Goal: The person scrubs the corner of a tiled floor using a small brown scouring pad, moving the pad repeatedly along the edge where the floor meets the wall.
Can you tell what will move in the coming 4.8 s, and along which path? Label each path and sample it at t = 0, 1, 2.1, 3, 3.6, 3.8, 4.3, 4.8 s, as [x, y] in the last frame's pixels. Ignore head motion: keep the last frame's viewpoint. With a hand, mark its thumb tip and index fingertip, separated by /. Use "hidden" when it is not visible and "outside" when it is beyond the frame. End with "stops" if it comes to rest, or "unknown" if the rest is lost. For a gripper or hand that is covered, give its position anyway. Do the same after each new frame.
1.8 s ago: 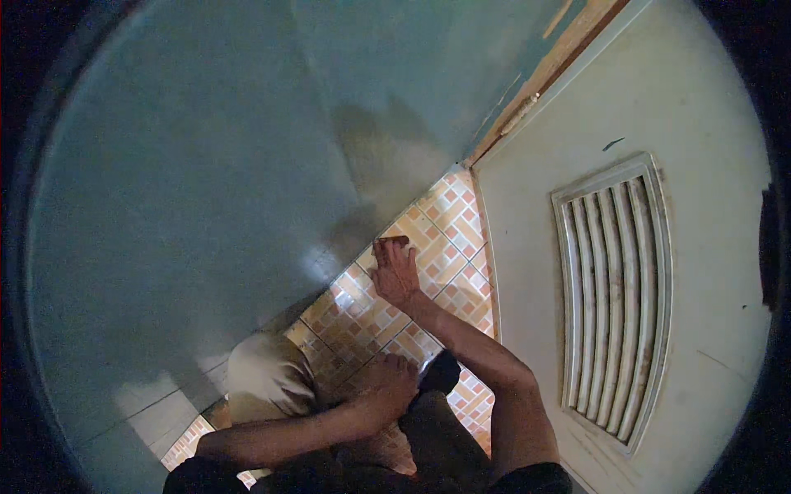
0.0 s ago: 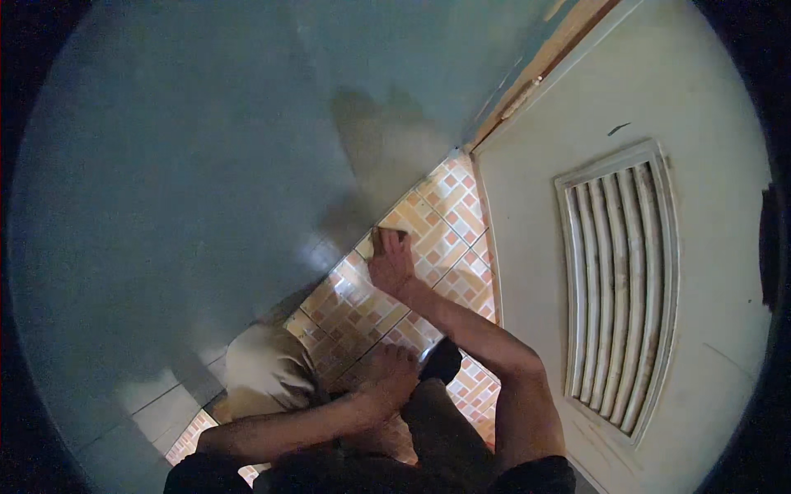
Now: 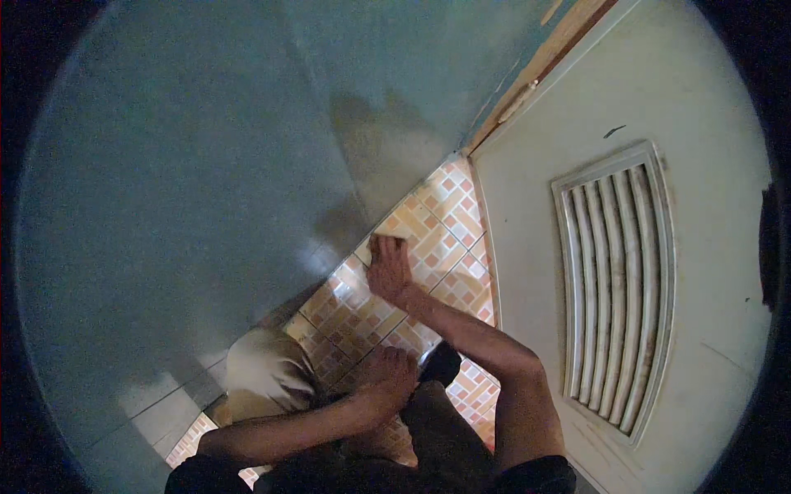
small brown scouring pad: [387, 243] [419, 219] [401, 233] [434, 196] [427, 209] [445, 200] [442, 212] [438, 214]
left hand: [412, 381]/[408, 366] [407, 375]/[406, 364] [408, 373]/[406, 361] [416, 369]/[411, 346] [408, 377]/[412, 357] [407, 376]/[411, 360] [408, 379]/[409, 361] [401, 380]/[406, 365]
right hand: [370, 266]/[378, 236] [400, 256]/[412, 224] [391, 275]/[400, 231] [416, 231]/[429, 202] [413, 241]/[423, 212] [422, 227]/[436, 201] [419, 239]/[432, 211] [419, 241]/[430, 213]

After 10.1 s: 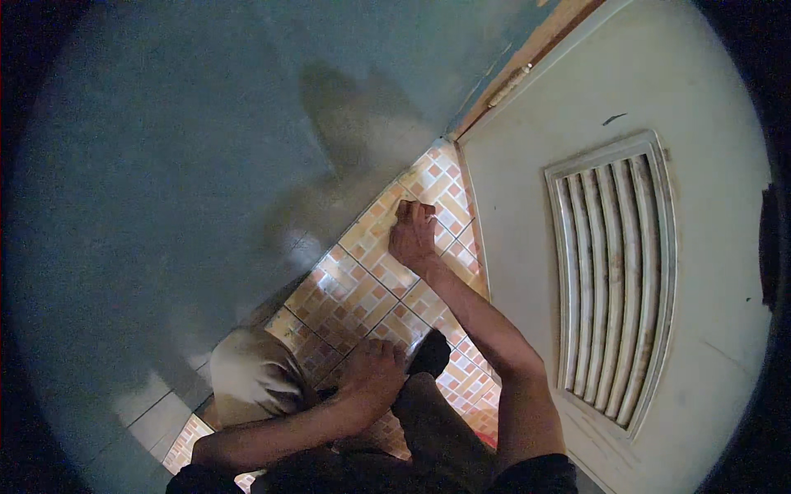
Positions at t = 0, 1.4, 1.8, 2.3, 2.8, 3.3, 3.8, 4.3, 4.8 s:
small brown scouring pad: [417, 210] [423, 197] [421, 193] [417, 204] [422, 206] [421, 195] [416, 196] [404, 185] [419, 165]
left hand: [398, 376]/[392, 353] [399, 380]/[391, 357] [397, 379]/[390, 359] [397, 379]/[391, 358] [398, 376]/[388, 357] [399, 379]/[392, 360] [399, 383]/[387, 361] [403, 374]/[391, 354] [428, 371]/[416, 352]
right hand: [394, 225]/[406, 204] [396, 216]/[409, 191] [398, 210]/[412, 188] [399, 222]/[411, 200] [398, 225]/[412, 203] [397, 214]/[411, 191] [402, 223]/[408, 195] [395, 218]/[400, 187] [405, 192]/[409, 169]

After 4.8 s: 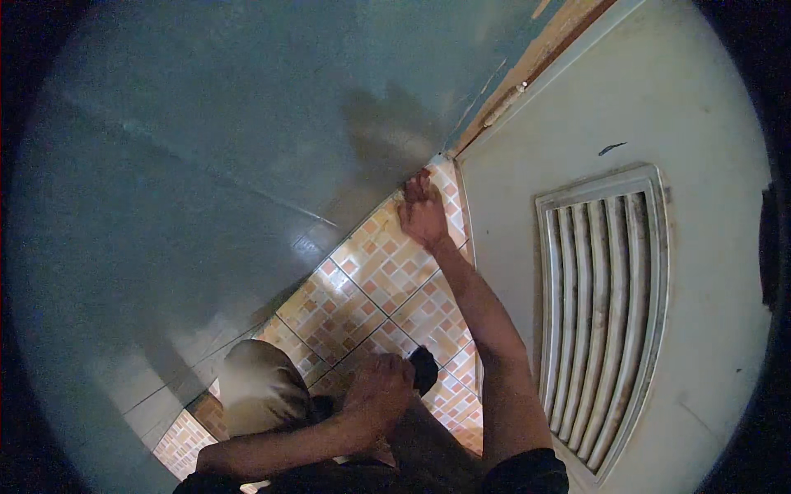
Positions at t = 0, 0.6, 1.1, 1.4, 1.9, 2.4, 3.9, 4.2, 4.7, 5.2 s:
small brown scouring pad: [417, 182] [429, 180] [389, 210] [418, 182] [400, 200] [401, 198] [412, 208] [408, 206] [415, 188] [402, 198]
left hand: [408, 391]/[398, 372] [410, 397]/[405, 381] [419, 372]/[416, 355] [423, 362]/[419, 343] [417, 350]/[413, 339] [417, 346]/[413, 333] stops
right hand: [402, 209]/[407, 186] [417, 201]/[419, 179] [391, 235]/[387, 215] [407, 206]/[409, 188] [392, 226]/[396, 201] [394, 223]/[395, 202] [406, 242]/[406, 212] [408, 240]/[406, 212] [407, 220]/[409, 191] [403, 228]/[400, 200]

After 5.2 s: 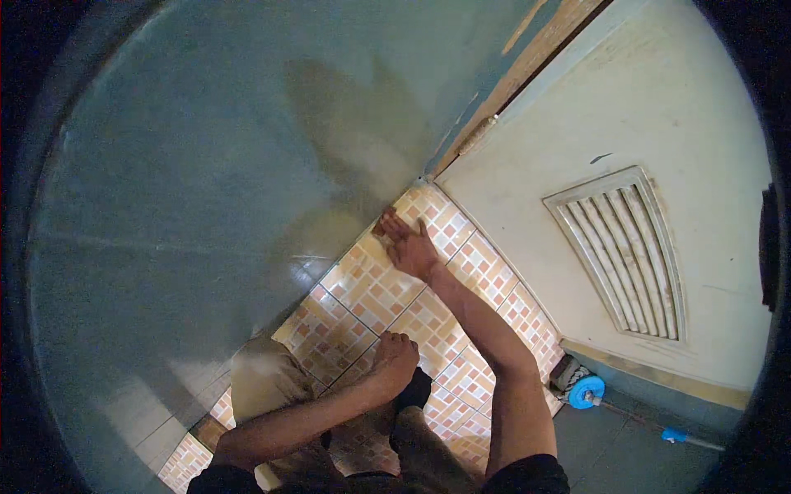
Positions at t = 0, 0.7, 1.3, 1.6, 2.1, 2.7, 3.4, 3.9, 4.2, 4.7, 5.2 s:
small brown scouring pad: [386, 222] [408, 202] [383, 227] [414, 196] [371, 241] [390, 218] [406, 205] [378, 239] [412, 197] [369, 245] [408, 203]
right hand: [388, 251]/[384, 225] [400, 229]/[403, 203] [389, 255]/[380, 233] [401, 222]/[405, 197] [379, 268]/[372, 250] [383, 247]/[385, 220] [397, 233]/[400, 206] [377, 271]/[376, 238] [396, 226]/[404, 197] [373, 277]/[367, 249] [389, 229]/[400, 201]

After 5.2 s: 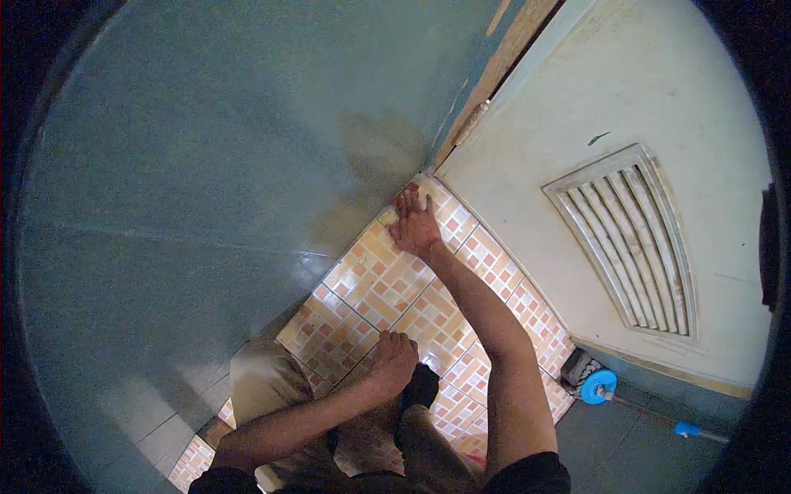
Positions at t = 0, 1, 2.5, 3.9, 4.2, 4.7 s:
small brown scouring pad: [408, 198] [386, 225] [387, 233] [393, 212] [354, 268] [413, 197]
right hand: [390, 225]/[400, 196] [378, 261]/[384, 226] [380, 260]/[377, 234] [389, 238]/[394, 211] [360, 293]/[352, 269] [400, 220]/[405, 194]

